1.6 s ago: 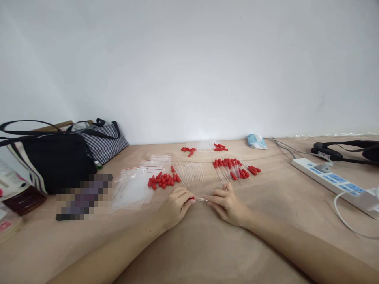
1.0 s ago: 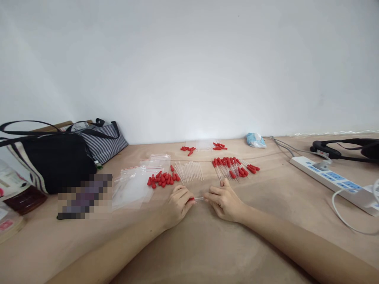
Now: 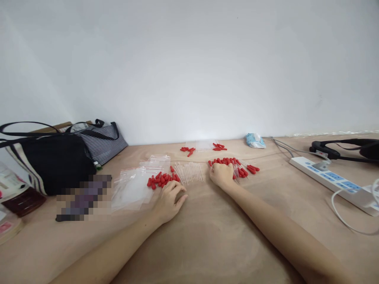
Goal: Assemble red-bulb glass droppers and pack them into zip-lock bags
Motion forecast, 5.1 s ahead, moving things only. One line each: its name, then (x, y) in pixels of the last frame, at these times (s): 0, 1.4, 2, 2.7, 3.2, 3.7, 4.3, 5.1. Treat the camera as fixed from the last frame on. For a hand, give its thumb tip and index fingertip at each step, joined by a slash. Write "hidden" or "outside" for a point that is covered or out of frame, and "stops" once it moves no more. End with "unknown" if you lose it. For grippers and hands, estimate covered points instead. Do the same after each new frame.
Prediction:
red rubber bulb: (210, 163) (200, 166) (200, 166) (200, 166) (200, 166) (201, 166) hidden hidden
red rubber bulb: hidden (189, 193) (189, 194) (192, 202) (210, 163) (204, 165) hidden hidden
clear glass dropper tube: hidden (205, 190) (200, 196) (201, 202) hidden hidden hidden hidden
left hand: (185, 195)/(186, 194) (190, 196)/(193, 190) (192, 195)/(194, 197) (197, 203)/(196, 206) (186, 196)/(188, 185) (187, 197)/(189, 192) (178, 182)/(176, 178) (184, 183)/(190, 181)
right hand: (213, 168)/(215, 172) (215, 191)/(208, 189) (208, 200)/(201, 199) (205, 202)/(203, 206) (215, 170)/(216, 171) (205, 171)/(209, 175) (212, 168)/(215, 167) (204, 173)/(205, 173)

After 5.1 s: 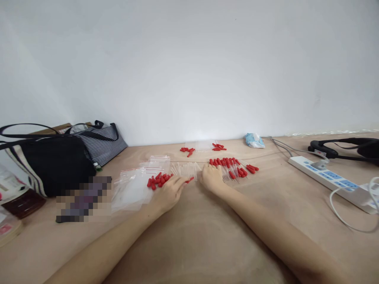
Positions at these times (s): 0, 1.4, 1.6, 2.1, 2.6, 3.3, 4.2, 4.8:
red rubber bulb: (189, 180) (194, 193) (193, 193) (193, 202) (196, 205) (227, 162) hidden hidden
clear glass dropper tube: (198, 174) (205, 191) (204, 194) (203, 198) (203, 205) hidden hidden hidden
red rubber bulb: hidden hidden hidden hidden hidden hidden (159, 175) (193, 191)
clear glass dropper tube: hidden hidden hidden hidden hidden hidden (195, 171) (208, 187)
left hand: (184, 183)/(190, 181) (195, 196)/(198, 196) (195, 196)/(198, 197) (197, 201)/(197, 204) (198, 205)/(199, 208) (191, 200)/(194, 199) (160, 174)/(154, 177) (193, 193)/(197, 190)
right hand: (204, 173)/(205, 173) (212, 195)/(206, 194) (210, 198)/(204, 197) (216, 198)/(206, 198) (207, 203)/(205, 209) (226, 165)/(227, 165) (196, 170)/(198, 171) (217, 191)/(208, 189)

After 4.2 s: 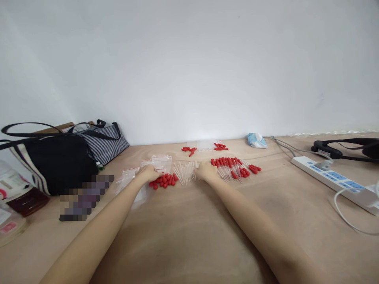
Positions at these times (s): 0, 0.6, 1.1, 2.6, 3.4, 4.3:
red rubber bulb: (161, 174) (195, 191) (196, 194) (225, 162) hidden hidden
clear glass dropper tube: (197, 170) (210, 187) (204, 195) hidden hidden hidden
red rubber bulb: hidden hidden hidden hidden (161, 173) (191, 189)
left hand: (162, 173)/(156, 176) (194, 193)/(199, 190) (197, 196)/(200, 198) (192, 199)/(196, 197) (174, 179)/(164, 177) (186, 189)/(188, 190)
right hand: (197, 169)/(199, 171) (219, 191)/(210, 188) (212, 198)/(205, 196) (223, 165)/(225, 164) unknown

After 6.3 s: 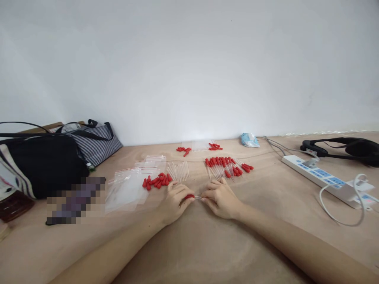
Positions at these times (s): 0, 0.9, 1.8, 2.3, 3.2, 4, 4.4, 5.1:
red rubber bulb: (190, 196) (191, 168) (193, 168) (195, 168) (195, 168) (195, 168) (195, 168) (196, 165)
clear glass dropper tube: (199, 198) hidden hidden hidden (205, 174) stops
red rubber bulb: hidden hidden (160, 170) (181, 182) (189, 196) (191, 202) (208, 164) hidden
clear glass dropper tube: hidden hidden (189, 166) (202, 170) (198, 196) (197, 203) hidden hidden
left hand: (191, 197)/(194, 195) (175, 186)/(175, 187) (164, 174)/(166, 173) (180, 185)/(178, 184) (191, 198)/(194, 199) (194, 203)/(197, 203) (170, 186)/(170, 178) (167, 185)/(167, 179)
right hand: (205, 197)/(205, 201) (193, 169)/(194, 172) (191, 167)/(193, 166) (202, 169)/(199, 168) (205, 200)/(197, 197) (201, 203)/(200, 206) (212, 169)/(212, 168) (194, 169)/(198, 170)

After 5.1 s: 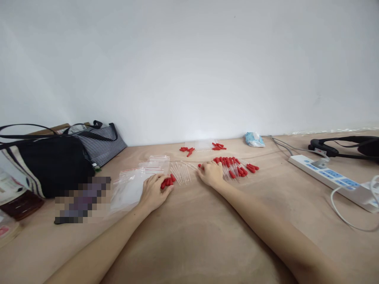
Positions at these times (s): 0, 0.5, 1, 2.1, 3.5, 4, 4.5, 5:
red rubber bulb: hidden (161, 182) (163, 182) (195, 197) (195, 195) (213, 161) hidden hidden
clear glass dropper tube: hidden hidden (207, 192) (204, 197) (203, 199) hidden hidden hidden
clear glass dropper tube: hidden hidden hidden hidden hidden hidden (189, 169) (199, 168)
left hand: (171, 185)/(171, 179) (164, 181)/(168, 179) (170, 181)/(171, 174) (197, 197)/(199, 200) (195, 196)/(196, 191) (166, 188)/(162, 180) (155, 179)/(157, 177) (155, 177)/(152, 181)
right hand: (198, 170)/(202, 170) (201, 170)/(204, 170) (215, 193)/(219, 190) (208, 197)/(211, 199) (206, 196)/(208, 202) (213, 165)/(216, 167) (191, 165)/(193, 166) (206, 171)/(205, 172)

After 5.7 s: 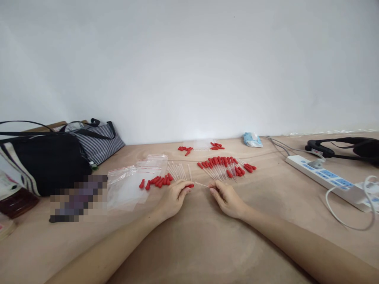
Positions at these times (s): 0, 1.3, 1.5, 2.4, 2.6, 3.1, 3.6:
red rubber bulb: (190, 185) (191, 198) (190, 192) hidden hidden hidden hidden
clear glass dropper tube: (202, 185) (200, 198) (199, 194) hidden hidden hidden hidden
red rubber bulb: (148, 185) (148, 185) (148, 185) (143, 182) (142, 182) (177, 184) (193, 190)
clear glass dropper tube: (189, 171) (189, 171) (189, 171) (189, 171) (188, 171) (207, 182) (202, 189)
left hand: (188, 188)/(194, 184) (195, 199)/(196, 201) (193, 194)/(195, 192) (144, 184)/(149, 181) (145, 183)/(147, 183) (172, 183)/(176, 180) (194, 192)/(198, 191)
right hand: (212, 190)/(209, 193) (206, 197)/(205, 203) (204, 194)/(206, 197) (192, 170)/(194, 170) (191, 171)/(192, 171) (210, 184)/(204, 183) (208, 193)/(201, 193)

